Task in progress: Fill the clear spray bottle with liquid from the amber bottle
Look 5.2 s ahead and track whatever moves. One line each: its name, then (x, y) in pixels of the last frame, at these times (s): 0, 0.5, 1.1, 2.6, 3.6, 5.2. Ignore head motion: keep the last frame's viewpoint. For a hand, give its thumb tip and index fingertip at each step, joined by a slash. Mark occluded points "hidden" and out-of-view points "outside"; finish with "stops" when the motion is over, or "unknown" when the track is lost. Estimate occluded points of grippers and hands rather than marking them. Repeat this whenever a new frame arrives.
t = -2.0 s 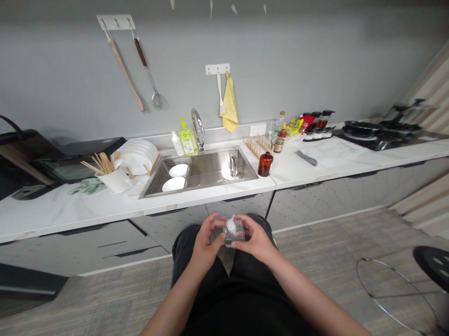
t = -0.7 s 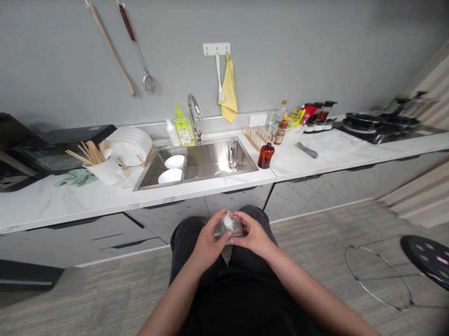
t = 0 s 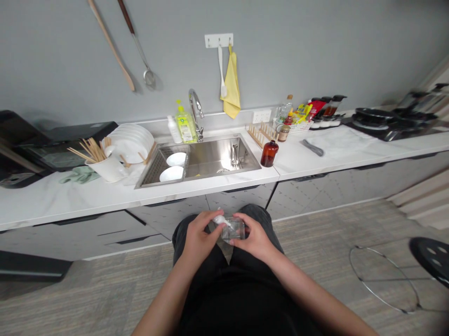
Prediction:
clear square bottle: (234, 230) (236, 228) (232, 225) (223, 191) (229, 191) (191, 187)
white spray cap with tube: (220, 220) (221, 217) (213, 217) (107, 194) (115, 188) (115, 188)
left hand: (222, 223)/(223, 212) (223, 221)/(222, 209) (217, 219)/(216, 212) (114, 192)/(106, 195) (159, 192)/(153, 188) (193, 189)/(183, 181)
right hand: (230, 242)/(231, 217) (231, 241)/(232, 216) (229, 236)/(230, 213) (220, 198)/(224, 184) (227, 200)/(230, 184) (257, 154)/(269, 148)

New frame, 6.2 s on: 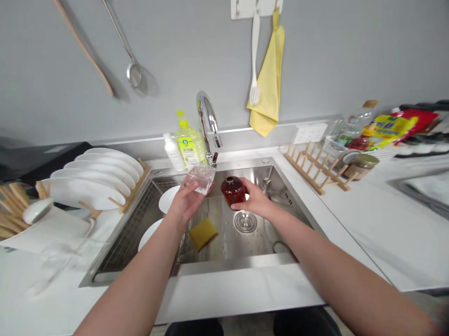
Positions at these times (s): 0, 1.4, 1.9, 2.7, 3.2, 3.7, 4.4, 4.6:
clear square bottle: (201, 178) (209, 189) stops
amber bottle: (234, 191) (235, 198) stops
left hand: (200, 184)/(195, 167) (210, 193)/(208, 175) (212, 194)/(210, 176) (214, 195)/(209, 176) stops
right hand: (230, 209)/(231, 183) (233, 214)/(230, 188) (232, 214)/(229, 190) (233, 216)/(230, 192) stops

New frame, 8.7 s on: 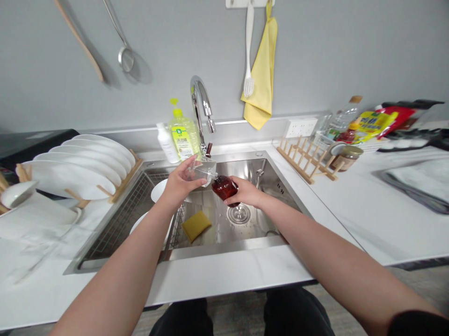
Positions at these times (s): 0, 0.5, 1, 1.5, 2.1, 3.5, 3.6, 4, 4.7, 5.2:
clear square bottle: (202, 172) (203, 172) (204, 170) (206, 166) (209, 161) (216, 155) (216, 155) (216, 155) (213, 156) (203, 163)
amber bottle: (225, 189) (224, 189) (224, 190) (227, 191) (230, 190) (234, 189) (234, 189) (235, 188) (234, 189) (233, 184)
left hand: (207, 182)/(197, 156) (208, 183)/(197, 154) (208, 183)/(197, 153) (210, 181)/(201, 149) (211, 177)/(203, 142) (219, 173)/(218, 135) (219, 173)/(219, 135) (222, 172)/(217, 136) (216, 175)/(211, 137) (209, 170)/(198, 153)
right hand: (224, 205)/(222, 184) (222, 206)/(221, 184) (221, 207)/(218, 181) (221, 207)/(218, 180) (221, 204)/(219, 178) (221, 203)/(220, 176) (221, 203)/(220, 176) (221, 203)/(220, 176) (221, 203)/(220, 177) (221, 198)/(221, 171)

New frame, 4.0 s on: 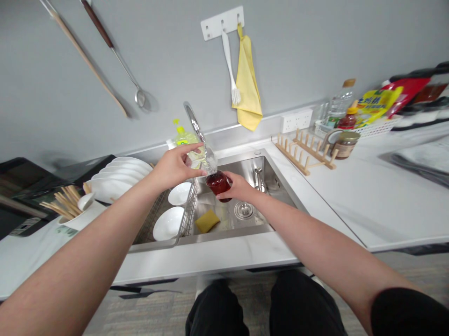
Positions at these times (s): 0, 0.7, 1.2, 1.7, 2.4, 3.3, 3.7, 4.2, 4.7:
clear square bottle: (203, 161) (200, 162) (196, 168) (193, 170) (186, 175) (187, 174) (190, 194) (200, 234) (209, 227)
amber bottle: (220, 185) (220, 186) (222, 182) (223, 180) (243, 171) (347, 178) stops
left hand: (208, 173)/(203, 146) (204, 176)/(198, 148) (200, 173)/(193, 160) (186, 168)/(196, 169) (174, 169)/(187, 172) (174, 173)/(187, 172) (191, 203)/(192, 186) (204, 254)/(201, 220) (188, 249)/(183, 223)
right hand: (216, 199)/(215, 177) (216, 199)/(215, 177) (217, 195)/(217, 173) (217, 193)/(221, 171) (233, 184)/(241, 161) (329, 185)/(345, 168) (336, 188)/(369, 169) (206, 259)/(208, 217) (201, 246)/(213, 222)

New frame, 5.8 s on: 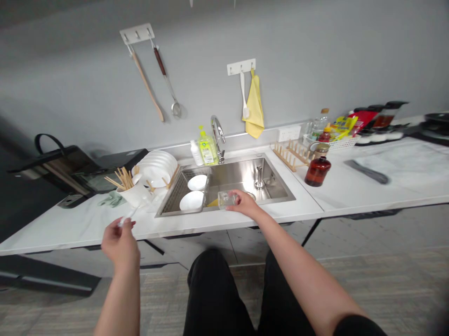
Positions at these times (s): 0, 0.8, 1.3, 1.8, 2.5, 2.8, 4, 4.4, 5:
clear square bottle: (227, 200) (228, 201) (231, 199) (231, 199) (231, 199) (232, 199) (140, 212) (147, 206) (145, 206)
white spray cap with tube: (125, 222) (220, 195) (223, 192) (225, 196) (224, 195) (225, 196) (132, 216) (139, 208) (137, 206)
left hand: (132, 215)/(128, 215) (223, 197)/(219, 199) (227, 197)/(228, 191) (228, 200)/(231, 192) (226, 199)/(225, 192) (225, 198)/(224, 196) (148, 216)/(129, 214) (155, 210)/(135, 206) (156, 209)/(130, 206)

